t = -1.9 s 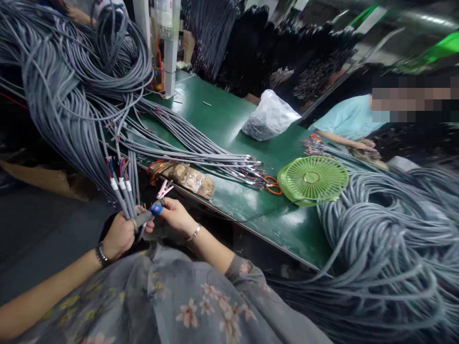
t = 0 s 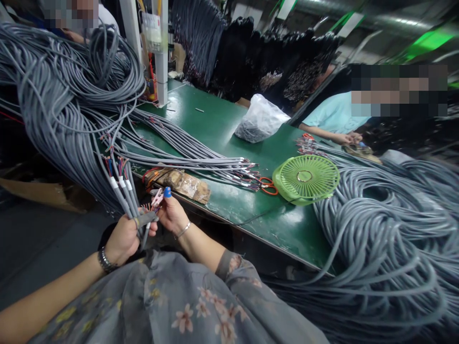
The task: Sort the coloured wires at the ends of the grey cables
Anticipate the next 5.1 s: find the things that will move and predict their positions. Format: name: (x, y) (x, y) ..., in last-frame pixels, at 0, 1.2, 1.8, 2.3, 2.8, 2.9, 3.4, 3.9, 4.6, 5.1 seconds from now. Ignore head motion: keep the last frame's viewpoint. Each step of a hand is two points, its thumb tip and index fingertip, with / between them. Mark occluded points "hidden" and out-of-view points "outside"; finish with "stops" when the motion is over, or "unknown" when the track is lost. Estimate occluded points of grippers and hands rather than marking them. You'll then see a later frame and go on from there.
bunch of grey cables with coloured wire ends: (128, 202) (128, 203) (132, 213) (123, 208) (127, 202) (127, 203) (129, 211) (122, 210) (117, 209) (121, 209)
left hand: (160, 214)/(151, 216) (157, 214)/(148, 215) (159, 229)/(150, 228) (156, 222)/(147, 218) (160, 213)/(150, 212) (160, 213)/(151, 212) (160, 223)/(150, 222) (157, 221)/(147, 219) (150, 218)/(142, 218) (153, 220)/(145, 219)
right hand: (160, 180)/(155, 194) (161, 180)/(155, 194) (142, 219)/(151, 218) (165, 193)/(158, 209) (160, 182)/(155, 195) (162, 182)/(155, 195) (149, 219)/(156, 218) (146, 216)/(155, 216) (144, 216)/(155, 216) (151, 206)/(161, 212)

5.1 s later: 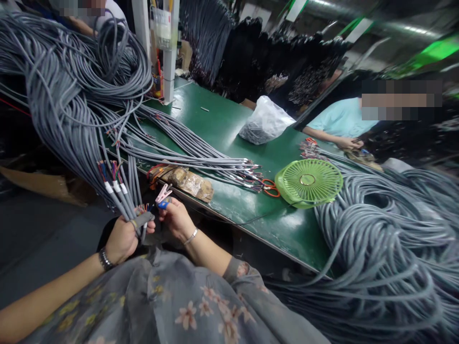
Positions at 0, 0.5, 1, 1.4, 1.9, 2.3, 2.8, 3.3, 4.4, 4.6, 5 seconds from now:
left hand: (156, 216)/(148, 214) (155, 214)/(147, 213) (156, 215)/(148, 215) (155, 216)/(148, 216) (160, 222)/(151, 220) (160, 222)/(151, 220) (158, 223)/(148, 222) (158, 223)/(150, 223) (162, 206)/(153, 206) (161, 207)/(153, 206) (158, 214)/(150, 212)
right hand: (154, 202)/(163, 208) (146, 210)/(157, 212) (148, 209)/(157, 212) (153, 202)/(158, 206) (152, 204)/(157, 208) (152, 208)/(157, 210) (151, 218)/(157, 210) (143, 212)/(154, 208) (164, 180)/(155, 191) (167, 177)/(161, 191) (170, 179)/(159, 193)

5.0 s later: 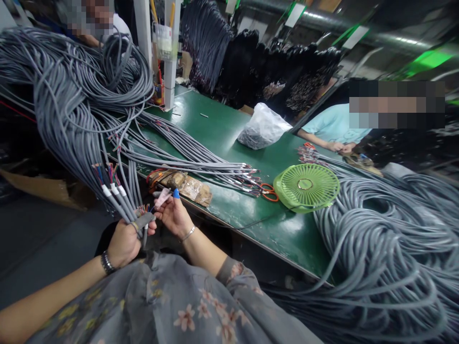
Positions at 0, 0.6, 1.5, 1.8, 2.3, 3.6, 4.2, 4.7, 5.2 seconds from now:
bunch of grey cables with coloured wire ends: (123, 206) (128, 202) (128, 210) (129, 211) (120, 213) (123, 205) (109, 212) (135, 218) (113, 226)
left hand: (157, 217)/(149, 216) (161, 212)/(152, 210) (159, 221)/(150, 219) (158, 222)/(149, 218) (157, 228)/(150, 217) (156, 221)/(152, 212) (145, 222)/(141, 212) (161, 223)/(158, 217) (145, 236)/(142, 230)
right hand: (169, 183)/(158, 198) (163, 187)/(159, 198) (151, 212)/(159, 216) (150, 213)/(159, 215) (151, 212)/(159, 216) (162, 185)/(160, 194) (172, 191)/(166, 205) (174, 210)/(171, 214) (151, 242)/(148, 243)

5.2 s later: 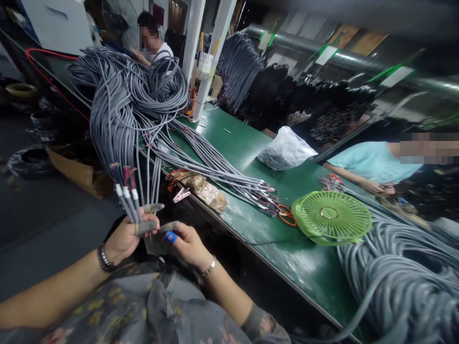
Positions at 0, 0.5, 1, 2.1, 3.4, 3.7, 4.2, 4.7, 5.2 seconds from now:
bunch of grey cables with coloured wire ends: (133, 209) (123, 210) (156, 229) (151, 228) (87, 188) (134, 202) (147, 209) (151, 210) (144, 204)
left hand: (159, 226)/(155, 221) (150, 226)/(150, 217) (175, 247)/(176, 240) (171, 237)/(163, 233) (106, 204)/(116, 203) (157, 216)/(156, 219) (168, 220)/(159, 230) (167, 224)/(158, 233) (166, 215)/(156, 230)
right hand: (161, 235)/(157, 237) (162, 232)/(161, 234) (163, 223)/(163, 228) (166, 216)/(163, 208) (168, 222)/(162, 233) (165, 225)/(154, 233) (160, 229)/(164, 236) (162, 210)/(168, 218) (168, 213)/(170, 222)

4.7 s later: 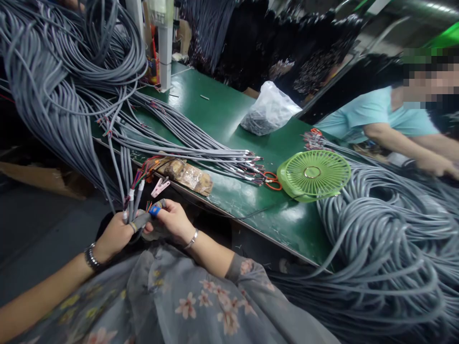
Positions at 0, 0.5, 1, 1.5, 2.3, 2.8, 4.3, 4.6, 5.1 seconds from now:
bunch of grey cables with coloured wire ends: (131, 210) (120, 207) (129, 207) (141, 222) (130, 214) (131, 214) (128, 208) stops
left hand: (153, 221)/(146, 231) (149, 213)/(141, 230) (155, 216)/(144, 234) (158, 233)/(143, 247) (153, 224)/(140, 241) (152, 225)/(141, 240) (149, 220)/(140, 236) stops
right hand: (143, 207)/(154, 212) (150, 210)/(157, 215) (140, 209)/(149, 210) (156, 195)/(164, 200) (145, 217)/(150, 216) (144, 208)/(154, 212) (142, 210)/(148, 211) stops

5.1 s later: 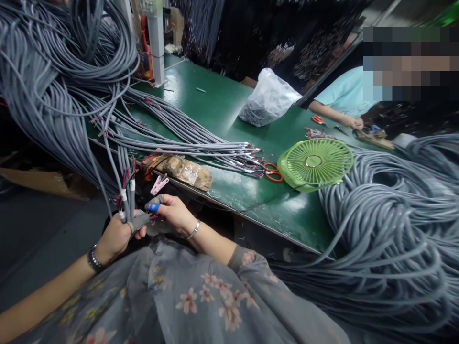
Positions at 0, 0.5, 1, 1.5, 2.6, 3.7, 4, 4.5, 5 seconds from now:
bunch of grey cables with coloured wire ends: (129, 206) (125, 195) (130, 194) (123, 196) stops
left hand: (151, 216)/(142, 233) (151, 208)/(143, 222) (154, 203)/(148, 216) (151, 206)/(144, 221) (152, 208)/(146, 220) (149, 209)/(145, 219) (150, 206)/(145, 215) stops
right hand: (142, 206)/(149, 207) (165, 174)/(159, 191) (161, 168)/(155, 184) (160, 174)/(157, 186) (163, 171)/(156, 185) (162, 172)/(157, 184) (158, 176)/(154, 185) (162, 173)/(155, 185) (164, 170)/(155, 185)

